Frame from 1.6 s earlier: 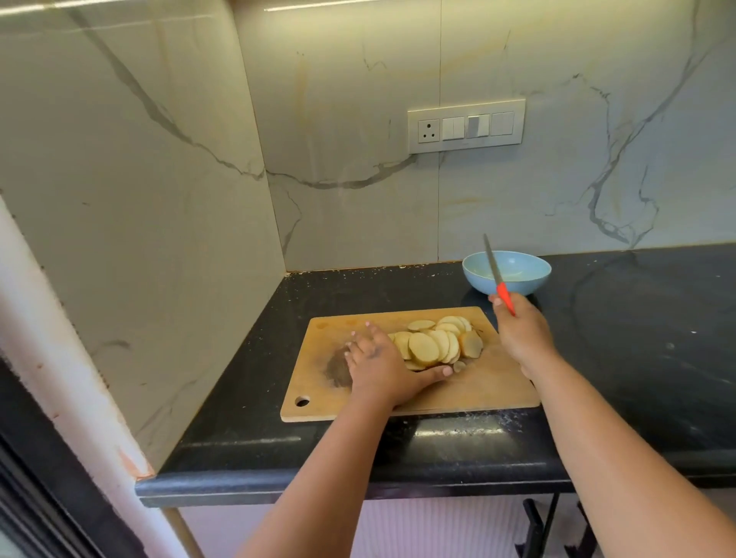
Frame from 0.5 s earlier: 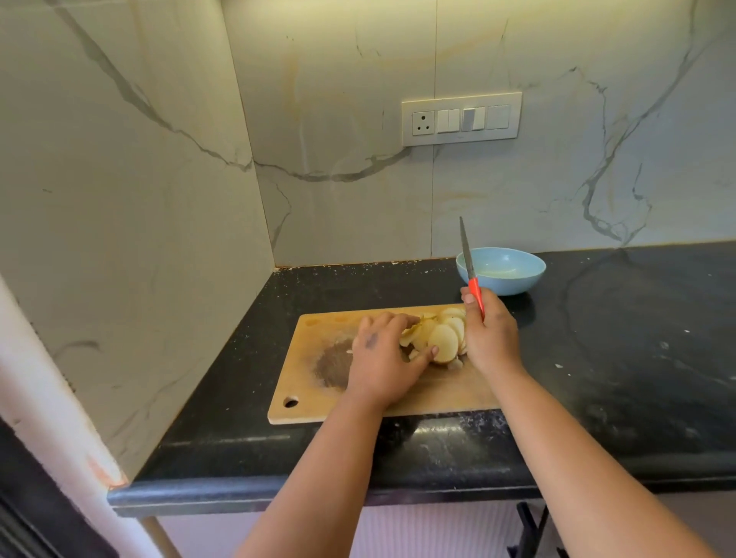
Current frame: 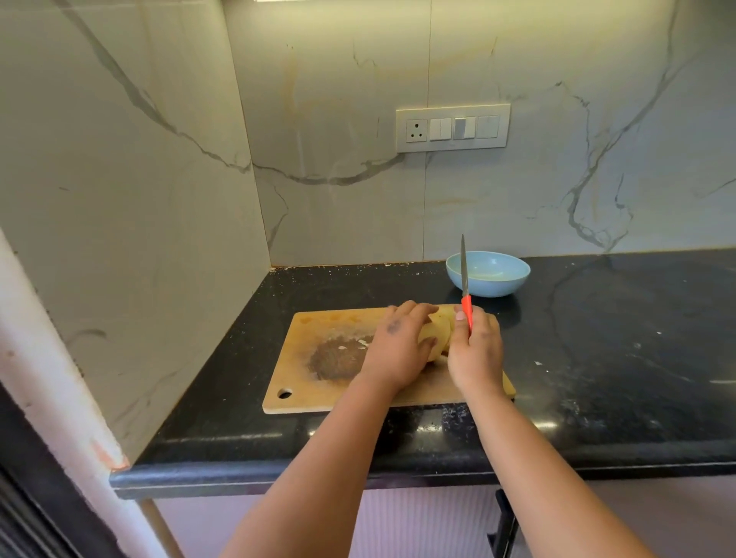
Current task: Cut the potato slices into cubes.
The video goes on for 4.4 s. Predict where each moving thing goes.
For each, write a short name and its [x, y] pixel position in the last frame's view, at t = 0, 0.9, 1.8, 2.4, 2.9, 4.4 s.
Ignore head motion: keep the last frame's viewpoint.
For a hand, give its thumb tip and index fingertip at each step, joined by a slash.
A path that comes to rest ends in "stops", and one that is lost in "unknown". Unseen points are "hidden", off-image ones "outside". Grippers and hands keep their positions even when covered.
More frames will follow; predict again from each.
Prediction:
red-handled knife: [466, 293] [384, 364] [369, 390] [369, 392] [369, 393] [359, 352]
left hand: [435, 335]/[436, 306] [355, 367]/[347, 346] [352, 365]/[352, 355] [353, 368]/[356, 369] [351, 368]/[344, 367] [351, 357]/[343, 348]
right hand: [465, 312]/[460, 306] [388, 383]/[387, 356] [382, 417]/[382, 389] [373, 400]/[373, 377] [377, 420]/[369, 385] [366, 367]/[360, 342]

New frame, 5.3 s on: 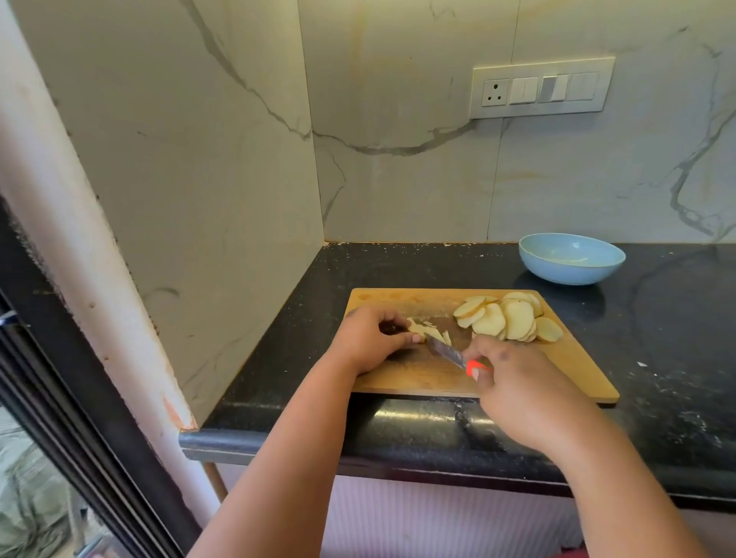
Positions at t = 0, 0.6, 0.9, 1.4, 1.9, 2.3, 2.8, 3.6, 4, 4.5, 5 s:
red-handled knife: [462, 362] [431, 344] [412, 326] [491, 337] [481, 316] [480, 316] [476, 333] [472, 346] [469, 350] [453, 344] [462, 353]
small batch of potato pieces: [427, 333] [419, 330] [404, 330] [427, 336] [425, 328] [429, 327] [425, 335] stops
left hand: [420, 337]/[409, 324] [410, 329]/[408, 329] [412, 332]/[411, 331] [434, 351]/[406, 331] [440, 339]/[408, 322] [447, 323]/[415, 311] [431, 348]/[434, 322] [440, 336]/[432, 321] [438, 340]/[431, 329] [439, 344]/[430, 325] [433, 344]/[423, 323]
right hand: [478, 365]/[461, 356] [445, 360]/[433, 334] [432, 349]/[420, 330] [498, 339]/[486, 343] [488, 329]/[478, 314] [487, 329]/[478, 315] [485, 344]/[473, 326] [480, 351]/[464, 329] [475, 354]/[461, 336] [473, 367]/[453, 341] [467, 364]/[464, 345]

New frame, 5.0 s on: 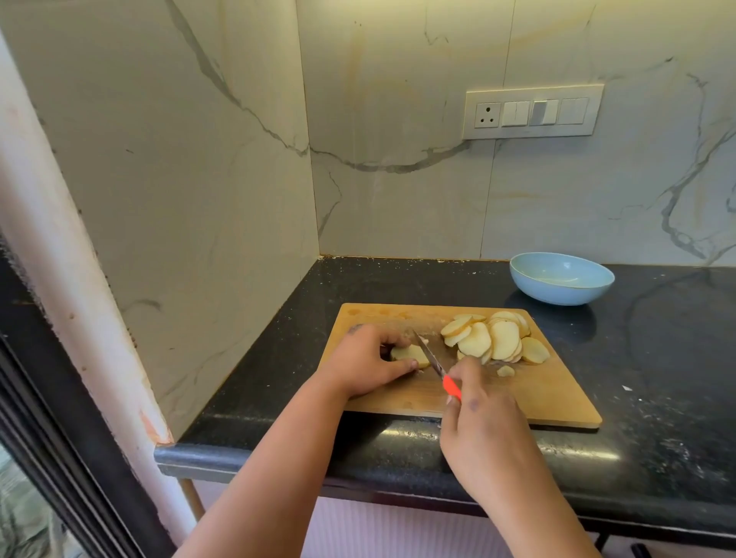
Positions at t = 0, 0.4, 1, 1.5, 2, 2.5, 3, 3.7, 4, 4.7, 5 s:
red-handled knife: [442, 373] [442, 376] [432, 375] [428, 367] [435, 378] [433, 380] [420, 365] [434, 381] [424, 371] [468, 388] [440, 380]
left hand: [417, 362]/[409, 340] [417, 362]/[409, 342] [418, 362]/[409, 344] [415, 362]/[408, 344] [411, 362]/[399, 339] [414, 360]/[405, 348] [414, 359]/[404, 349] [408, 362]/[393, 336] stops
right hand: [447, 384]/[444, 364] [450, 385]/[438, 368] [436, 391]/[429, 376] [436, 375]/[428, 361] [447, 398]/[447, 389] [441, 398]/[435, 400] [430, 381]/[420, 374] [439, 394]/[436, 391] [434, 380]/[424, 374] [478, 392]/[472, 387] [443, 391]/[441, 380]

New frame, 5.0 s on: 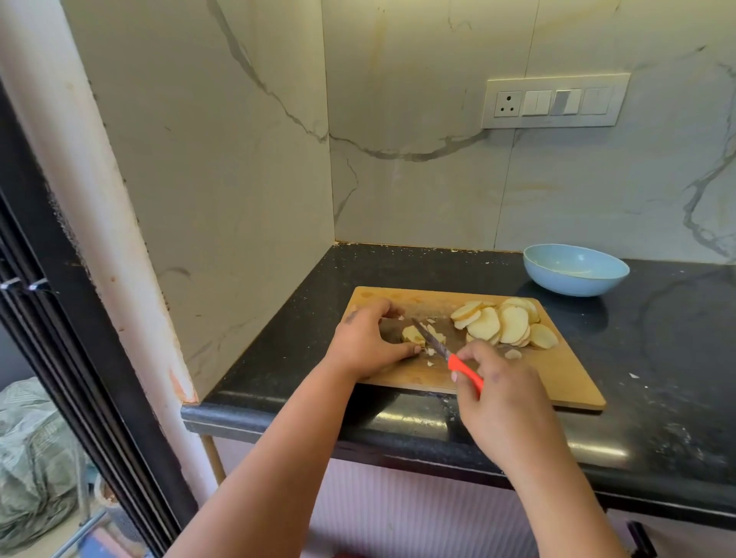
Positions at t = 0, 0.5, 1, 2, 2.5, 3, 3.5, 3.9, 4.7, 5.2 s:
red-handled knife: [447, 356] [420, 346] [422, 352] [491, 314] [485, 323] [481, 324] [480, 322] [500, 313] [497, 310] [487, 322]
small batch of potato pieces: [421, 335] [423, 334] [418, 333] [425, 337] [402, 332] [382, 328] [363, 324] stops
small stack of potato slices: hidden hidden hidden hidden hidden hidden hidden hidden [457, 302] [425, 339]
left hand: [418, 346]/[403, 315] [415, 340]/[407, 334] [415, 335]/[407, 333] [439, 357]/[423, 322] [454, 339]/[449, 329] [402, 313]/[397, 326] [353, 292]/[361, 287] [427, 287]/[430, 291] [461, 289]/[462, 280] [426, 312]/[416, 316]
right hand: [450, 366]/[449, 355] [439, 363]/[422, 349] [439, 365]/[423, 354] [500, 324]/[495, 321] [498, 332]/[489, 323] [492, 334]/[485, 327] [491, 336]/[485, 329] [504, 331]/[504, 319] [500, 326]/[501, 315] [491, 346]/[491, 330]

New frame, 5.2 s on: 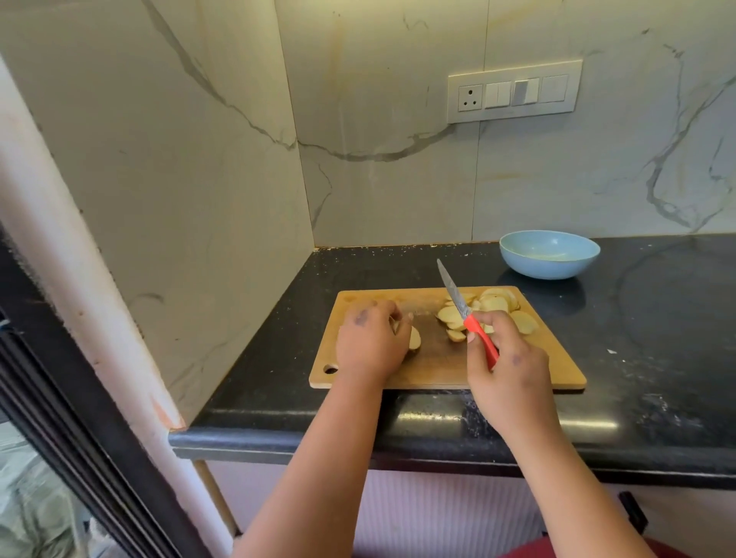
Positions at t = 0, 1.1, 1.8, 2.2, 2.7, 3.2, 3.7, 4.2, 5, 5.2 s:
red-handled knife: [467, 315] [446, 351] [435, 347] [443, 348] [435, 357] [435, 351] [432, 360] [421, 342] [414, 344] [443, 367]
small stack of potato slices: [411, 337] [421, 337] [418, 338] [417, 338] [414, 337] [415, 338] [415, 338] [423, 337] stops
left hand: [408, 310]/[399, 315] [424, 336]/[420, 325] [424, 336]/[419, 327] [425, 336]/[416, 332] [420, 337]/[414, 331] [417, 337]/[414, 333] [397, 338]/[411, 333] [396, 335]/[410, 337] [395, 336]/[408, 337] [397, 341]/[408, 343]
right hand: [473, 338]/[471, 322] [457, 366]/[447, 358] [453, 370]/[439, 356] [452, 362]/[445, 344] [448, 374]/[437, 367] [441, 365]/[435, 353] [440, 371]/[432, 360] [443, 365]/[430, 359] [437, 365]/[421, 360] [457, 386]/[446, 378]

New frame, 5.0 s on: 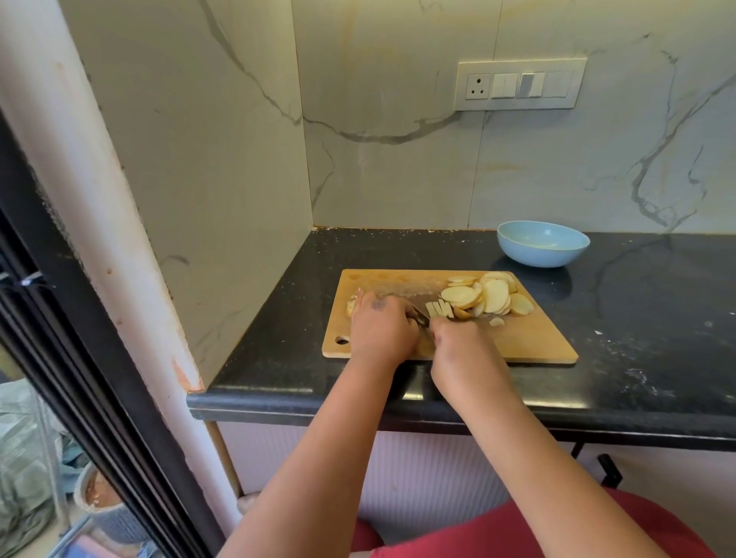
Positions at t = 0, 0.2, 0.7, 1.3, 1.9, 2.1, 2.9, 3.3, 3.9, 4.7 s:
red-handled knife: [425, 319] [453, 340] [497, 290] [498, 299] [499, 298] [498, 299] [467, 327] [472, 327] [460, 324] [442, 320]
left hand: [404, 312]/[415, 313] [405, 317]/[414, 320] [443, 317]/[413, 310] [460, 315]/[427, 293] [453, 314]/[434, 302] [444, 320]/[440, 305] [433, 319]/[428, 305] [431, 318]/[427, 307] [433, 319]/[428, 303] [432, 319]/[428, 310]
right hand: [447, 338]/[431, 334] [466, 357]/[456, 350] [503, 309]/[497, 301] [501, 313]/[501, 303] [501, 313]/[501, 302] [500, 315]/[500, 303] [473, 337]/[464, 336] [479, 338]/[470, 325] [465, 339]/[457, 332] [460, 336]/[446, 322]

